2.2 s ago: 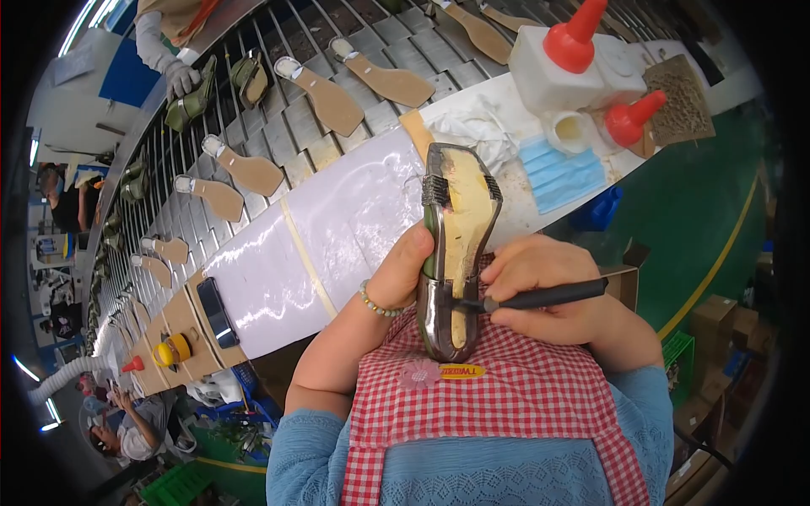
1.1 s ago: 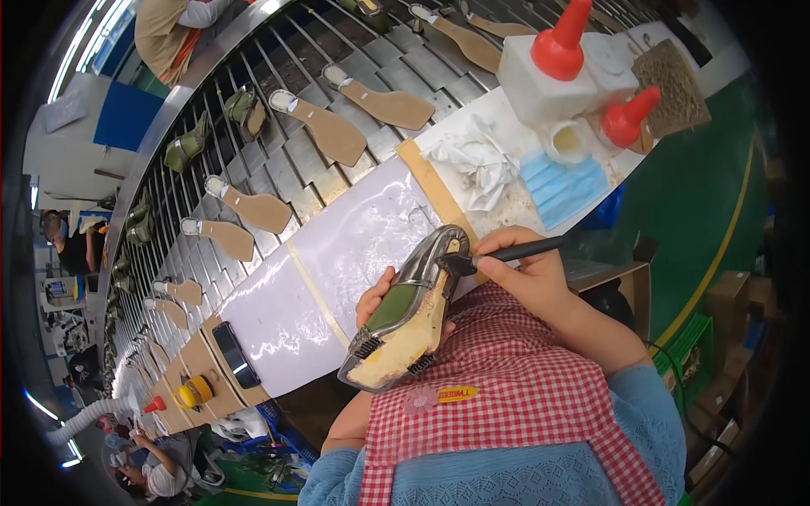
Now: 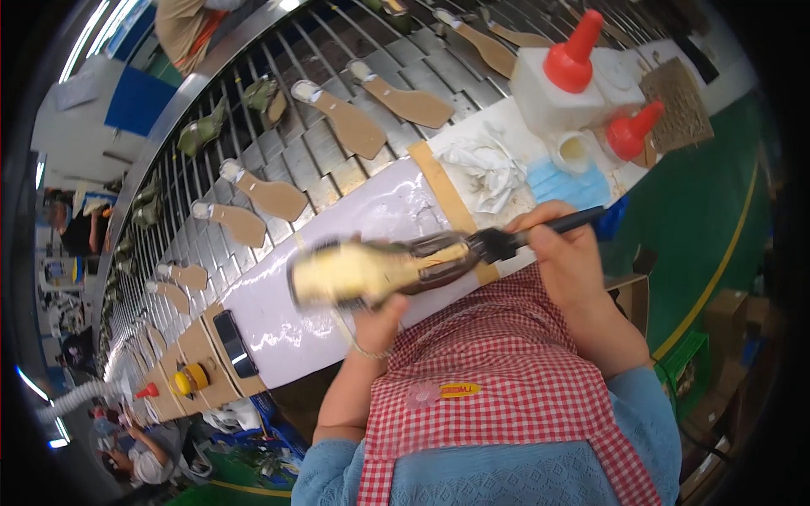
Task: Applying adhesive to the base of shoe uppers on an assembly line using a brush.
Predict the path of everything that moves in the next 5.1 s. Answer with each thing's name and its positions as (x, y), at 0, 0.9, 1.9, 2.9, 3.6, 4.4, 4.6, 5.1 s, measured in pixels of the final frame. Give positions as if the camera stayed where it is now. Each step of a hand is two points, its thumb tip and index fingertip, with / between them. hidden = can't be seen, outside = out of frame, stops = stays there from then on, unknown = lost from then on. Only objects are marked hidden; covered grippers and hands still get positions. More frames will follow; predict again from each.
black glue brush: (534, 231) (558, 252) (532, 156) (575, 176) (585, 160) (593, 171) (594, 163) (490, 326)
green shoe upper on last: (380, 269) (424, 261) (303, 27) (328, 39) stops
green shoe upper on last: (265, 100) (265, 100) (265, 100) (227, 111) (336, 272) (346, 280) (364, 302) (416, 310)
left hand: (402, 300)/(375, 241) (379, 227)/(432, 219) (298, 31)/(297, 24) (172, 110)/(181, 91) (347, 270)/(341, 252) (390, 302)/(341, 244) (412, 315)/(359, 253) (431, 306)/(387, 267)
right hand: (523, 242)/(520, 231) (560, 258)/(559, 234) (526, 162)/(528, 152) (568, 179)/(570, 170) (578, 170)/(585, 158) (602, 162)/(594, 166) (615, 162)/(602, 168) (474, 338)/(474, 315)

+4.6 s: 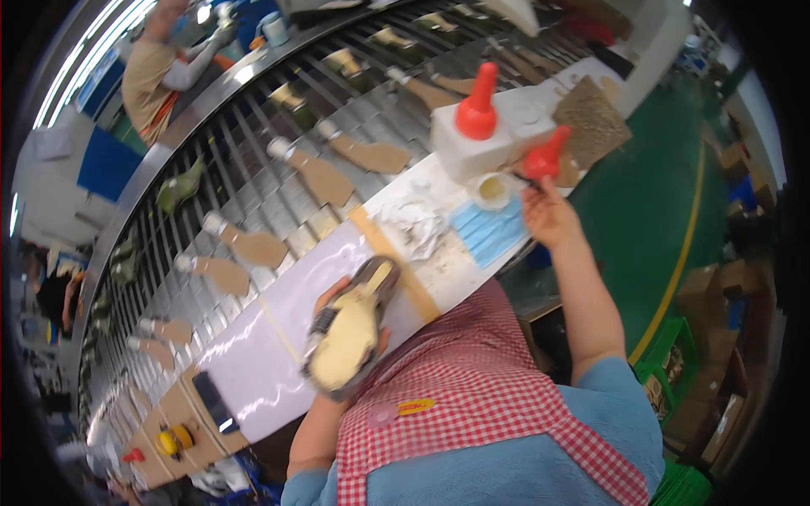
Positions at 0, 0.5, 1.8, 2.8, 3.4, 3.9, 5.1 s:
black glue brush: (529, 182) (458, 313) (437, 295) (436, 314) (510, 200) (523, 200) (420, 366)
green shoe upper on last: (351, 326) (395, 329) (373, 333) (387, 344) (356, 343) (339, 340) (362, 343)
left hand: (394, 329)/(343, 281) (409, 322)/(367, 292) (376, 363)/(383, 311) (388, 379)/(400, 327) (342, 361)/(358, 330) (320, 355)/(338, 317) (338, 333)/(360, 311)
right hand: (547, 177)/(537, 184) (448, 326)/(444, 307) (427, 297)/(424, 283) (415, 333)/(416, 318) (499, 210)/(506, 198) (516, 200)/(517, 195) (403, 379)/(403, 364)

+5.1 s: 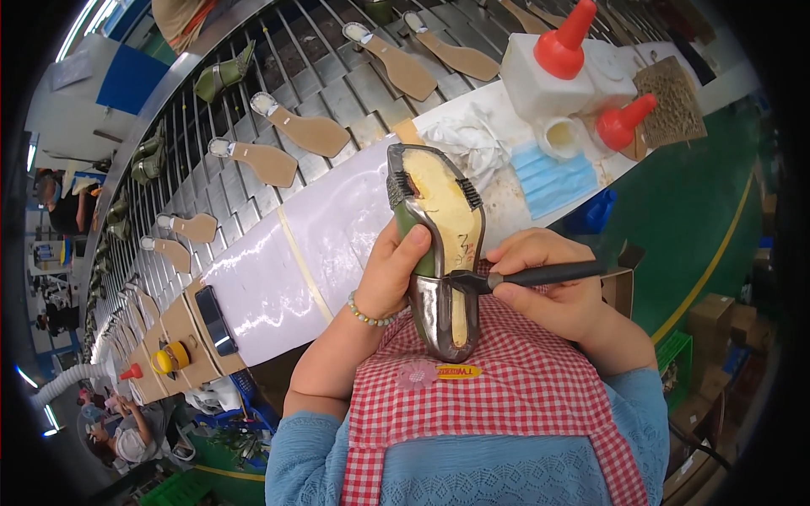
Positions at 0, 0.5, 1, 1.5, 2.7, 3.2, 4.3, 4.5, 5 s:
black glue brush: (525, 277) (520, 295) (535, 258) (474, 238) (457, 234) (500, 187) (494, 145) (574, 145) (557, 153)
green shoe upper on last: (439, 247) (439, 255) (379, 233) (375, 294) (318, 257) (237, 39) (305, 28) stops
green shoe upper on last: (224, 75) (224, 75) (224, 75) (224, 75) (224, 75) (223, 76) (221, 78) (168, 118) (235, 229)
left hand: (422, 225)/(442, 208) (420, 235)/(443, 219) (356, 237)/(367, 204) (412, 311)/(360, 270) (323, 278)/(316, 247) (251, 50)/(241, 34) (226, 99)/(209, 87) (156, 132)/(161, 121) (231, 240)/(230, 204)
right hand: (500, 291)/(506, 272) (494, 320)/(497, 301) (528, 269)/(525, 240) (457, 246)/(458, 229) (436, 247)/(437, 230) (487, 197)/(491, 182) (484, 156)/(487, 141) (558, 151)/(569, 142) (551, 164)/(557, 152)

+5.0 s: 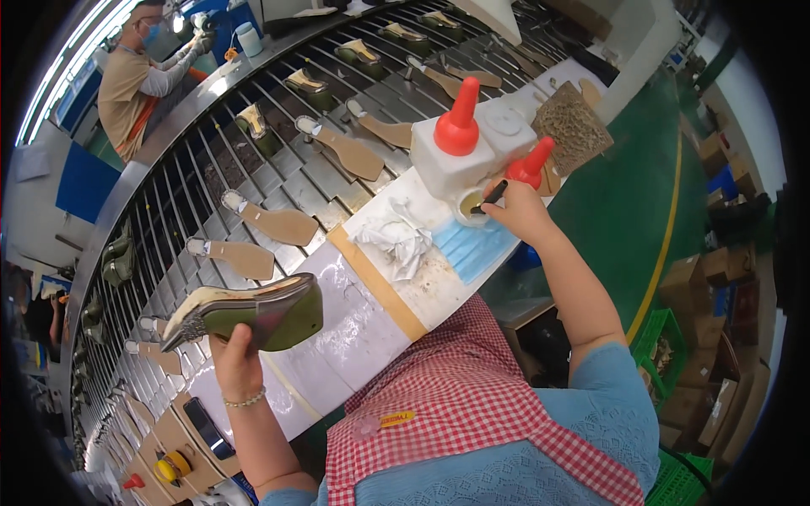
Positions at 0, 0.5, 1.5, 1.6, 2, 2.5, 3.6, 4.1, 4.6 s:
black glue brush: (491, 197) (511, 193) (426, 339) (429, 342) (428, 354) (422, 306) (416, 371) (415, 392) (494, 227)
green shoe upper on last: (247, 316) (300, 322) (375, 337) (375, 339) (376, 339) (324, 339) (368, 359) (368, 362) (345, 357)
left hand: (238, 328)/(227, 298) (345, 319)/(303, 292) (380, 336)/(343, 315) (375, 336)/(343, 317) (367, 338)/(345, 319) (300, 366)/(336, 308) (338, 389)/(379, 335) (342, 392)/(379, 344) (319, 374)/(349, 335)
right hand: (488, 208)/(491, 196) (505, 193)/(505, 190) (414, 354)/(408, 339) (412, 357)/(408, 341) (409, 363)/(411, 347) (434, 300)/(423, 291) (401, 389)/(399, 373) (391, 400)/(397, 387) (476, 235)/(485, 225)

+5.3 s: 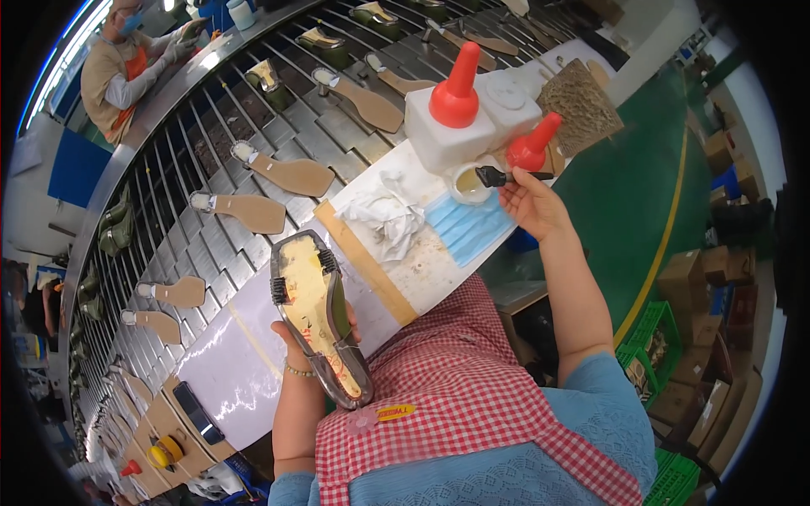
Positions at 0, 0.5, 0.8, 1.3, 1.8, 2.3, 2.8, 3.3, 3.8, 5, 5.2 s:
black glue brush: (513, 177) (516, 193) (436, 340) (427, 371) (426, 378) (435, 327) (396, 291) (386, 311) (385, 307) (419, 223) (410, 216)
green shoe upper on last: (319, 316) (363, 306) (371, 312) (374, 321) (376, 324) (312, 315) (337, 359) (337, 364) (336, 366) (181, 113) (188, 119)
left hand: (264, 328)/(336, 277) (300, 304)/(373, 287) (311, 310)/(376, 288) (309, 317)/(376, 293) (312, 321)/(382, 302) (291, 353)/(315, 290) (344, 353)/(310, 351) (347, 360)/(308, 359) (340, 363)/(309, 361) (170, 119)/(168, 106) (185, 122)/(181, 108)
right hand: (518, 167)/(511, 171) (548, 183)/(526, 179) (422, 364)/(416, 345) (405, 385)/(405, 369) (403, 393)/(402, 378) (432, 344)/(428, 313) (385, 302)/(383, 287) (372, 320)/(373, 311) (369, 324)/(370, 315) (414, 222)/(415, 217) (409, 217)/(413, 213)

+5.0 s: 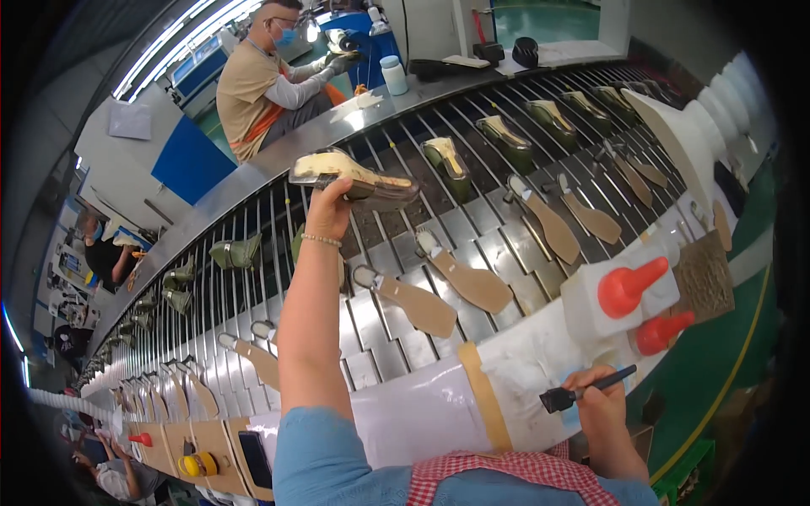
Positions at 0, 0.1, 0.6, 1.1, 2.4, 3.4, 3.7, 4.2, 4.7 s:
black glue brush: (587, 388) (581, 379) (572, 381) (621, 390) (624, 365) (488, 505) outside outside outside
green shoe upper on last: (354, 180) (354, 184) (380, 199) stops
green shoe upper on last: (300, 245) (300, 245) (317, 250) (289, 301) (376, 417) (441, 469) (440, 470) (425, 463) (432, 473)
left hand: (345, 184)/(341, 166) (354, 188)/(349, 168) (339, 264)/(302, 241) (234, 301)/(244, 289) (415, 445)/(381, 415) (462, 481)/(423, 457) (459, 484)/(420, 461) (438, 473)/(411, 447) outside/(441, 481)
right hand: (587, 389)/(583, 380) (584, 383)/(581, 374) (573, 385)/(569, 374) (609, 394)/(617, 381) (628, 360)/(624, 358) outside/(476, 501) outside outside outside/(474, 499)

